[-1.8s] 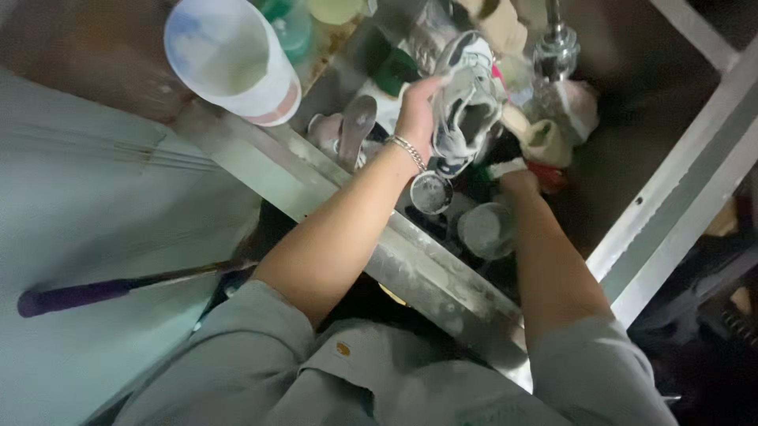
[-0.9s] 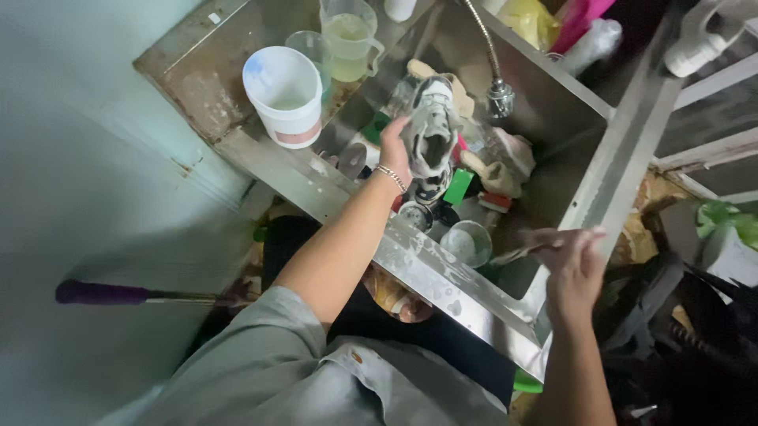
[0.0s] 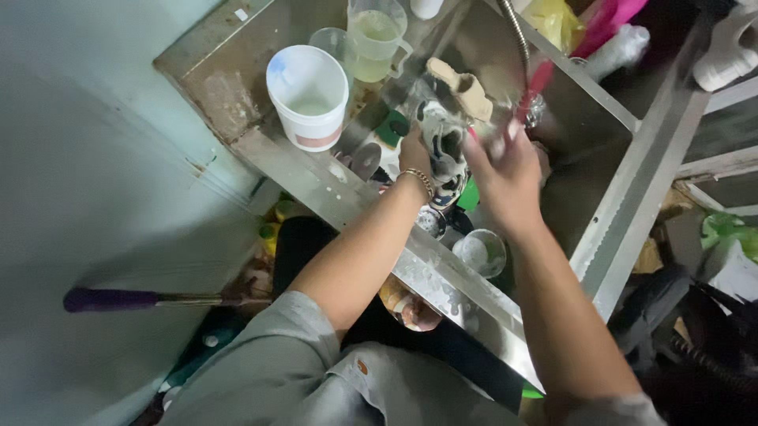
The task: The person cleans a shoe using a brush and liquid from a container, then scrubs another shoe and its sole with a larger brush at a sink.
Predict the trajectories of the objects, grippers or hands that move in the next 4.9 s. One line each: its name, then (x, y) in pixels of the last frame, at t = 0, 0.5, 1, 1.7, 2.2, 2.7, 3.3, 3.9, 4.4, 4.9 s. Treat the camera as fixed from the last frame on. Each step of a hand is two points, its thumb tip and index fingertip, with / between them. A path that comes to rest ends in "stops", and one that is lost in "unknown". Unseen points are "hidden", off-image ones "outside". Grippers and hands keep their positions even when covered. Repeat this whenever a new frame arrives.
white and navy sneaker: (441, 133) (412, 121) (416, 129) (420, 115) (423, 114) (425, 115) (422, 119) hidden hidden hidden
red toothbrush: (526, 104) (444, 11) (540, 38) (617, 104) (600, 91) (599, 80) (640, 79) (469, 46) (418, 19) (306, 93)
clear plastic measuring jug: (375, 43) (375, 43) (424, 45) (498, 141) (488, 134) (484, 122) (492, 96) (380, 43) (361, 33) (361, 33)
left hand: (423, 118)/(431, 129) (389, 134)/(411, 148) (379, 131)/(406, 141) (391, 104)/(403, 105) (391, 107)/(408, 108) (390, 111)/(408, 113) (388, 114)/(406, 118) (387, 129)/(416, 146) (383, 131)/(411, 137) (385, 120)/(410, 119)
right hand: (468, 136)/(488, 132) (402, 37)/(419, 45) (464, 45)/(487, 60) (530, 133)/(571, 150) (515, 129)/(541, 139) (516, 114)/(536, 125) (538, 92)/(574, 117) (413, 40)/(425, 54) (418, 56)/(419, 67) (341, 89)/(342, 89)

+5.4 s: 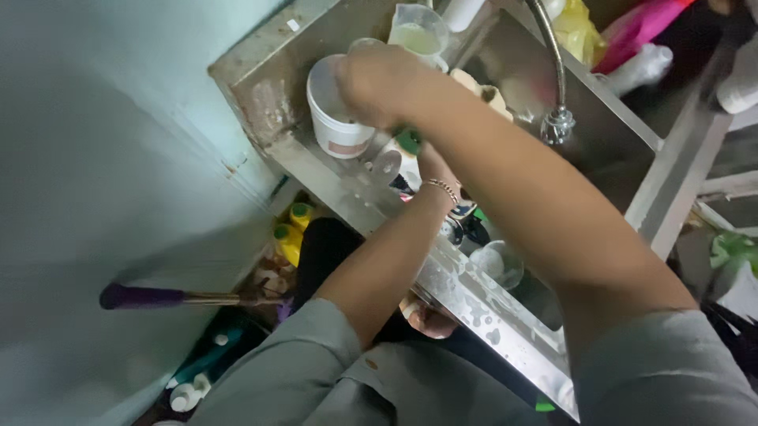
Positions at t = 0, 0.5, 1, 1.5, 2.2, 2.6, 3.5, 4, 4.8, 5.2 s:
white and navy sneaker: hidden (436, 149) (440, 154) (451, 155) (434, 141) (433, 153) (423, 131) (439, 131) (448, 138) (453, 139)
red toothbrush: (400, 106) (482, 117) (491, 144) (493, 135) (487, 148) (352, 76) (489, 125) (488, 153) (490, 175) (484, 190)
left hand: (419, 120)/(439, 119) (402, 139)/(427, 138) (412, 137)/(441, 141) (426, 132)/(444, 139) (412, 127)/(411, 135) (401, 130)/(415, 136) (395, 124)/(410, 123) (417, 121)/(418, 113) (427, 123)/(429, 113) (430, 128)/(431, 123)
right hand: (367, 100)/(368, 94) (515, 128)/(508, 114) (514, 154)/(513, 146) (508, 119)/(507, 133) (520, 145)/(507, 155) (392, 77)/(394, 81) (517, 133)/(516, 127) (505, 155)/(503, 155) (522, 189)/(512, 192) (525, 206)/(502, 193)

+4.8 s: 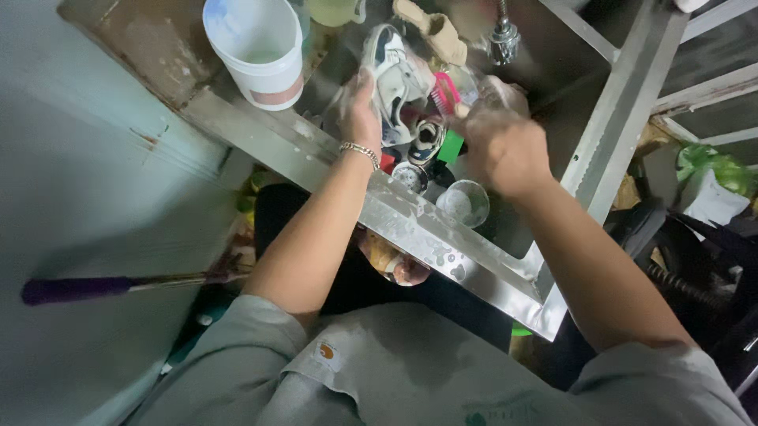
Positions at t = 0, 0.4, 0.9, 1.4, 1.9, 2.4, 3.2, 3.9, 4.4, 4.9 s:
white and navy sneaker: (394, 85) (401, 86) (398, 81) (386, 89) (385, 89) (384, 90) (408, 79) (419, 94) (416, 93) (423, 100)
red toothbrush: (443, 120) (439, 137) (436, 133) (392, 40) (330, 31) (274, 22) (447, 139) (452, 124) (445, 138) (452, 142)
left hand: (367, 70)/(372, 59) (373, 76)/(376, 71) (370, 72)/(372, 66) (351, 87)/(373, 84) (353, 91)/(374, 91) (349, 85)/(372, 82) (380, 70)/(379, 55) (391, 75)/(393, 67) (389, 73)/(381, 64) (395, 74)/(393, 66)
right hand: (477, 130)/(468, 135) (482, 148)/(458, 137) (467, 141)/(447, 133) (428, 58)/(420, 47) (277, 45)/(275, 31) (305, 12)/(302, 14) (471, 146)/(464, 151) (484, 148)/(462, 137) (464, 162)/(464, 146) (481, 158)/(450, 138)

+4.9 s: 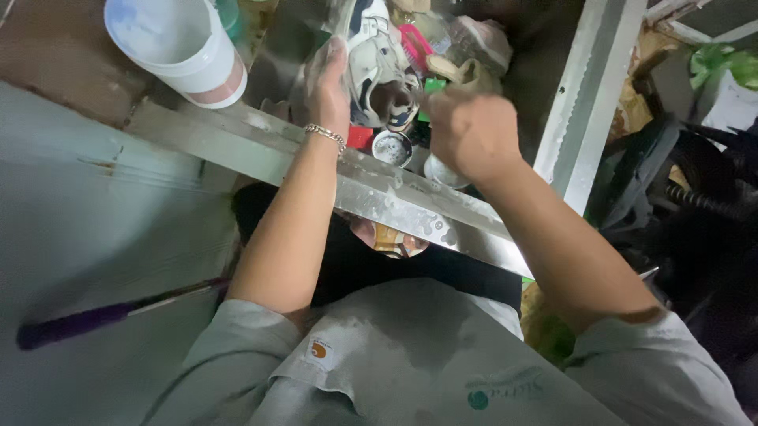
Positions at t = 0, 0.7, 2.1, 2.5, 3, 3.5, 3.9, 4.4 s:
white and navy sneaker: (379, 66) (374, 66) (375, 59) (351, 53) stops
red toothbrush: (417, 106) (409, 109) (392, 128) (408, 106) (174, 33) (209, 4) outside (387, 66)
left hand: (340, 45)/(340, 35) (336, 42)/(339, 35) (335, 51)/(341, 38) (318, 47)/(336, 44) (329, 78)/(321, 84) (325, 67)/(331, 75) (302, 55)/(329, 40) (309, 46)/(334, 33)
right hand: (450, 117)/(414, 102) (438, 122)/(421, 110) (417, 138)/(401, 129) (429, 116)/(427, 125) (230, 30)/(225, 20) (194, 62)/(189, 20) outside (423, 83)/(425, 82)

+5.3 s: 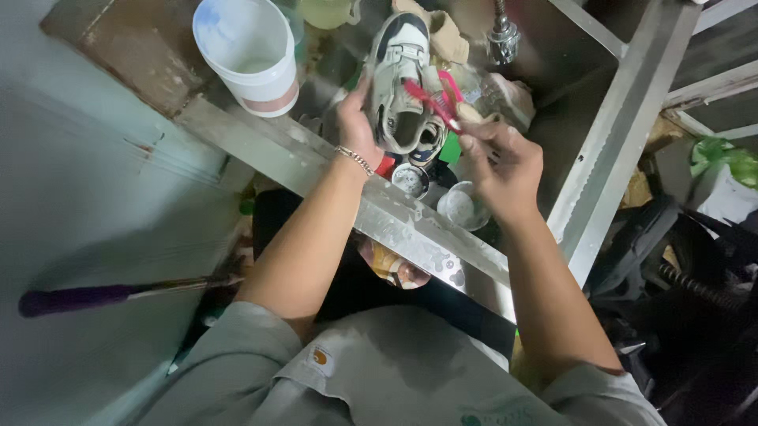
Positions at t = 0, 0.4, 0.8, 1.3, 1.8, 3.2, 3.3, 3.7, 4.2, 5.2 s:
white and navy sneaker: (400, 83) (411, 89) (413, 87) (414, 94) (417, 96) (385, 85) (383, 79) (390, 81) (412, 93) (411, 104)
red toothbrush: (439, 110) (444, 104) (445, 87) (454, 89) (471, 75) (337, 3) outside (443, 141) (444, 156) (439, 147)
left hand: (367, 69)/(391, 67) (375, 73)/(389, 65) (382, 71)/(400, 65) (383, 76)/(400, 70) (392, 75)/(402, 65) (353, 69)/(374, 67) (342, 71)/(370, 73) (356, 72)/(365, 59) (385, 102)/(385, 82) (376, 80)/(395, 93)
right hand: (465, 138)/(462, 138) (468, 139)/(467, 133) (467, 130)/(467, 125) (475, 121)/(477, 122) (495, 102)/(493, 96) unknown

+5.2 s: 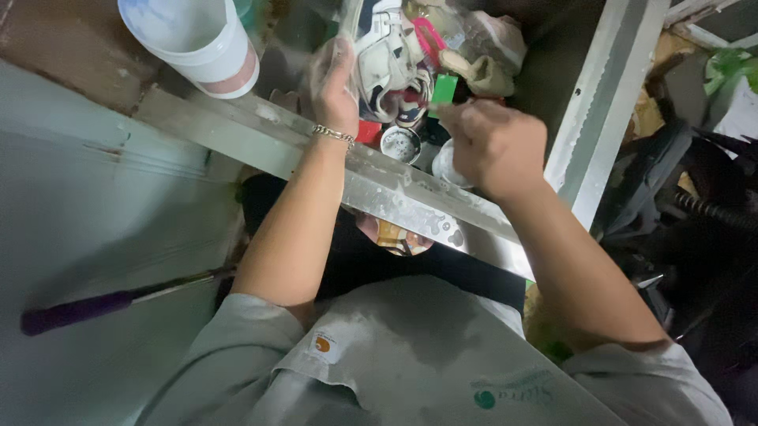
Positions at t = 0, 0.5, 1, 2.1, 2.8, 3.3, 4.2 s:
white and navy sneaker: (383, 62) (379, 58) (384, 62) hidden (349, 55) (364, 40) (363, 51)
red toothbrush: (419, 104) (414, 122) (415, 87) (198, 24) outside (394, 80) (397, 72)
left hand: (338, 40)/(364, 51) (338, 38)/(348, 26) (350, 34)/(364, 33) (342, 43)/(343, 23) (306, 45)/(337, 39) (328, 44)/(327, 27) (327, 35)/(340, 31)
right hand: (451, 111)/(442, 118) (444, 139)/(442, 144) (444, 116)/(448, 116) (267, 5)/(257, 16) outside (417, 82)/(422, 93) (422, 85)/(408, 88)

